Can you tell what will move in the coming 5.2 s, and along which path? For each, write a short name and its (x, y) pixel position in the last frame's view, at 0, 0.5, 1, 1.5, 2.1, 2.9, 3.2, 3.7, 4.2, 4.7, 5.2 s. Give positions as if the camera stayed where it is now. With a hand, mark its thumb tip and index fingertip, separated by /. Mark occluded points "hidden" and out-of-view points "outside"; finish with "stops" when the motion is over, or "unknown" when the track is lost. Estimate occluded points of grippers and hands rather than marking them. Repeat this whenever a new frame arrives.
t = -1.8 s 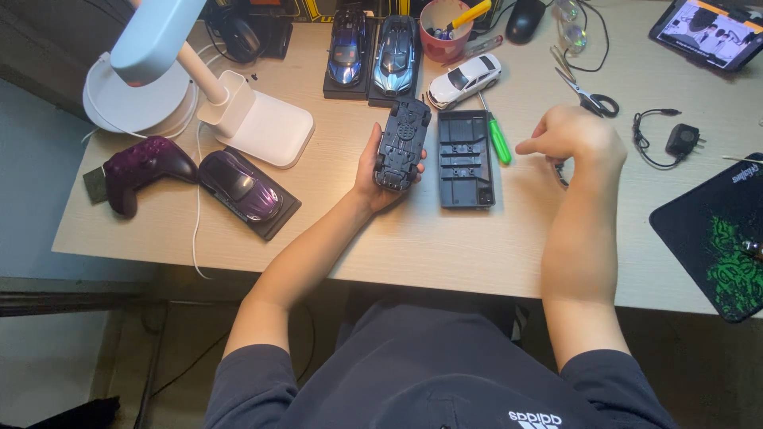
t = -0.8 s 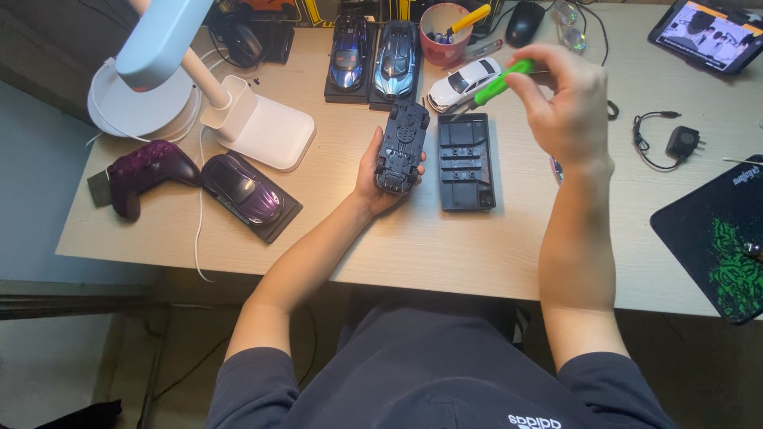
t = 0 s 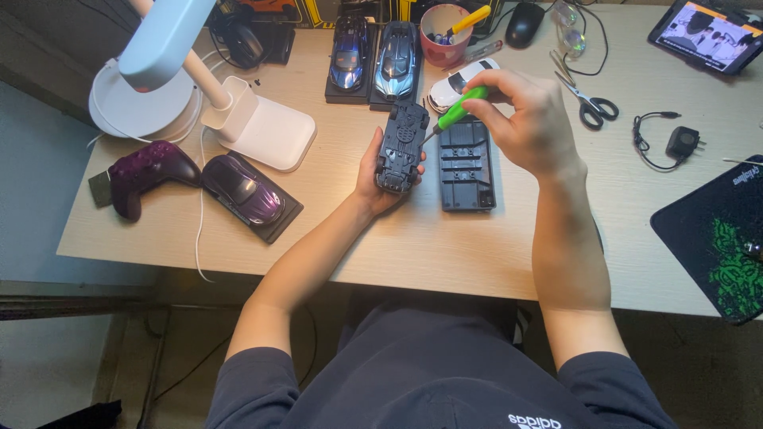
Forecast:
green-handled screwdriver: (454, 114) (457, 124) (461, 120) (459, 129) stops
right hand: (465, 102)/(471, 90) (455, 102)/(486, 112) (466, 99)/(485, 85) (464, 102)/(503, 117) (455, 111)/(496, 116) (466, 97)/(500, 117) (467, 92)/(499, 113) (475, 101)/(488, 94) (458, 99)/(488, 118) (480, 115)/(492, 102) (457, 105)/(494, 112)

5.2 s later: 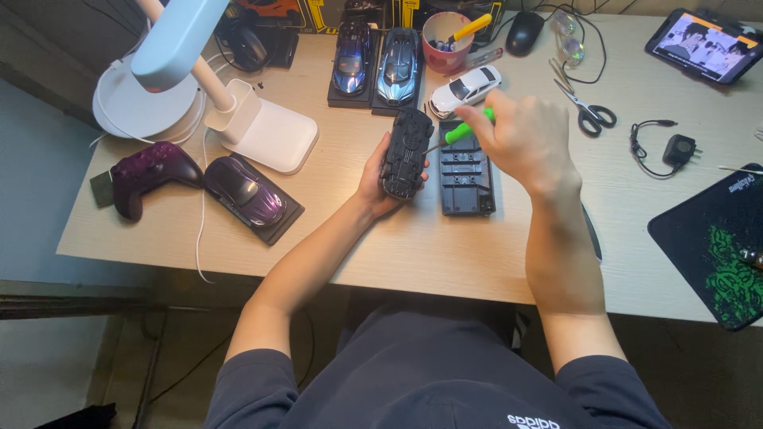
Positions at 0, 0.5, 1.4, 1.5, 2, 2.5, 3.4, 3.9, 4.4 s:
right hand: (459, 110)/(495, 118) (467, 113)/(489, 98) (484, 116)/(501, 118) (464, 107)/(499, 123) (478, 113)/(495, 107) (466, 102)/(501, 119) (475, 115)/(495, 119) (469, 125)/(494, 121) (463, 125)/(487, 117)

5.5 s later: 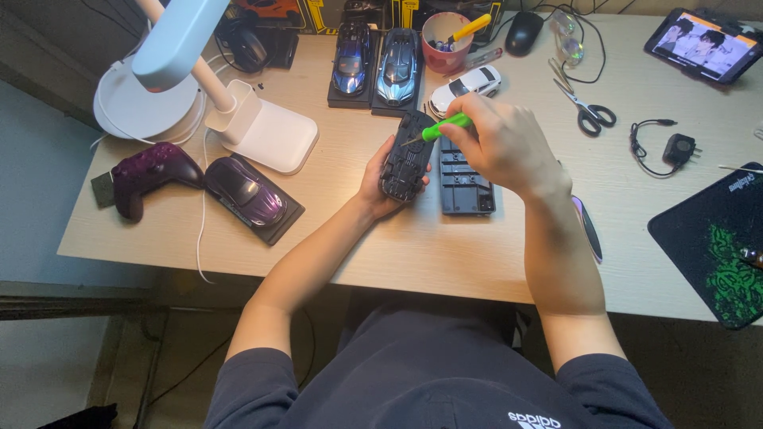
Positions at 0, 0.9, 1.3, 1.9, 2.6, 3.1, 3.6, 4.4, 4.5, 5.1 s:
right hand: (442, 122)/(450, 115) (445, 110)/(469, 116) (455, 102)/(487, 113) (449, 107)/(484, 117) (448, 108)/(478, 108) (456, 104)/(484, 111) (458, 115)/(476, 102) (444, 115)/(483, 121) (448, 112)/(472, 106) (440, 120)/(470, 110)

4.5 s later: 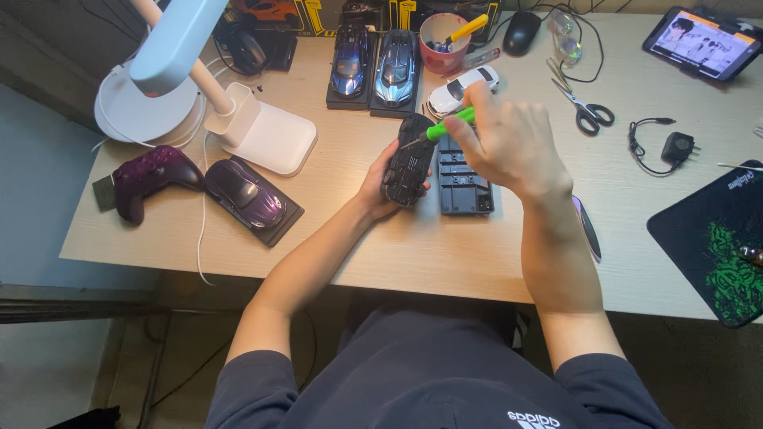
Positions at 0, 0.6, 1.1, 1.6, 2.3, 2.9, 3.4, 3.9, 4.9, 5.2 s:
green-handled screwdriver: (439, 130) (433, 135) (426, 138) (424, 139) (434, 142) (446, 134) (452, 138) (457, 136) (547, 119) (533, 128)
left hand: (397, 139)/(426, 160) (394, 139)/(425, 158) (395, 138)/(425, 158) (393, 137)/(423, 157) (394, 137)/(425, 158) (397, 139)/(427, 161) (400, 141)/(432, 165) (397, 139)/(428, 161) (384, 133)/(419, 140) (385, 133)/(420, 147)
right hand: (445, 113)/(470, 107) (437, 121)/(468, 111) (432, 122)/(471, 125) (442, 125)/(466, 117) (436, 123)/(474, 124) (456, 110)/(476, 116) (442, 115)/(480, 121) (449, 132)/(469, 121) (555, 112)/(548, 122) (548, 142)/(539, 137)

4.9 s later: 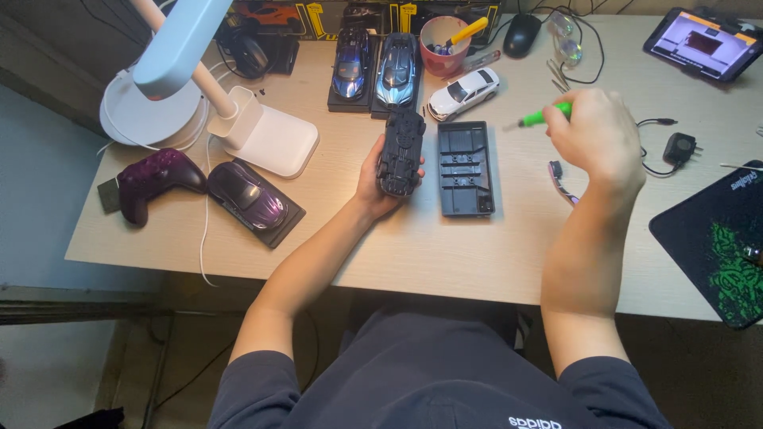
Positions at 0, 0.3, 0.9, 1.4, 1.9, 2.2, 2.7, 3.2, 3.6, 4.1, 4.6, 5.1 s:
black model car: (401, 153) (402, 152) (401, 151) (398, 148) (403, 152) (404, 153) (389, 145) (369, 130) (356, 128) (373, 133) stops
green-handled screwdriver: (538, 117) (530, 127) (490, 132) stops
black plastic display base: (466, 168) (466, 168) (466, 168) (463, 164) (440, 157) (438, 156) (476, 155) (466, 167) (466, 168) (430, 111) (391, 133) (398, 124)
left hand: (383, 134)/(419, 141) (384, 134)/(419, 148) (382, 132)/(417, 145) (379, 132)/(414, 144) (385, 133)/(415, 146) (387, 133)/(418, 145) (366, 127)/(400, 134) (350, 116)/(384, 123) (347, 113)/(368, 115) (352, 124)/(389, 120) (363, 132)/(400, 126) (365, 132)/(397, 116)
right hand: (553, 111)/(546, 122) (547, 141)/(538, 137) (485, 143)/(504, 152) (481, 148)/(493, 166) (429, 145)/(443, 137) (428, 143)/(443, 138) (495, 133)/(497, 138) (487, 146)/(486, 151) (482, 157)/(491, 156) (445, 105)/(445, 113) (415, 120)/(412, 126) (418, 120)/(407, 125)

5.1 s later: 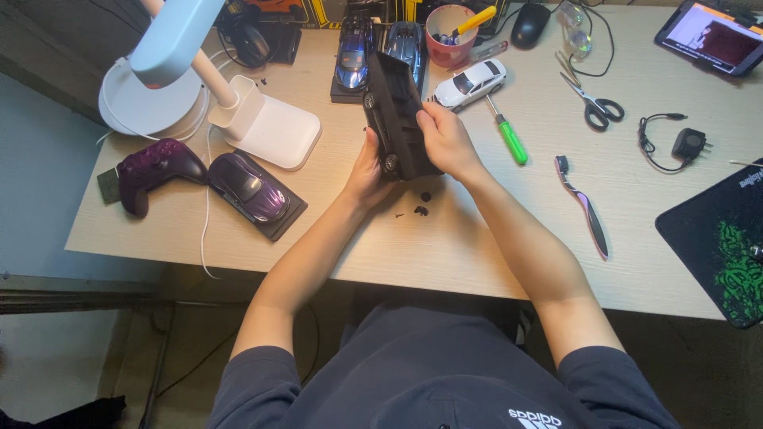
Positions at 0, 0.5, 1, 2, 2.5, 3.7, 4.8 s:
black model car: (379, 129) (391, 129) (391, 129) (399, 131) (399, 131) (376, 125) (358, 132)
black plastic display base: (404, 117) (412, 117) (412, 117) (418, 119) (418, 119) (433, 97) (379, 118)
left hand: (370, 124)/(403, 109) (387, 128)/(386, 104) (390, 127)/(380, 101) (394, 131)/(375, 100) (394, 132)/(377, 102) (368, 119)/(378, 114) (373, 119)/(365, 102)
right hand: (424, 112)/(412, 117) (424, 116)/(414, 122) (425, 115)/(414, 120) (426, 118)/(412, 122) (426, 118)/(415, 125) (457, 81)/(447, 85) (383, 162)/(388, 115)

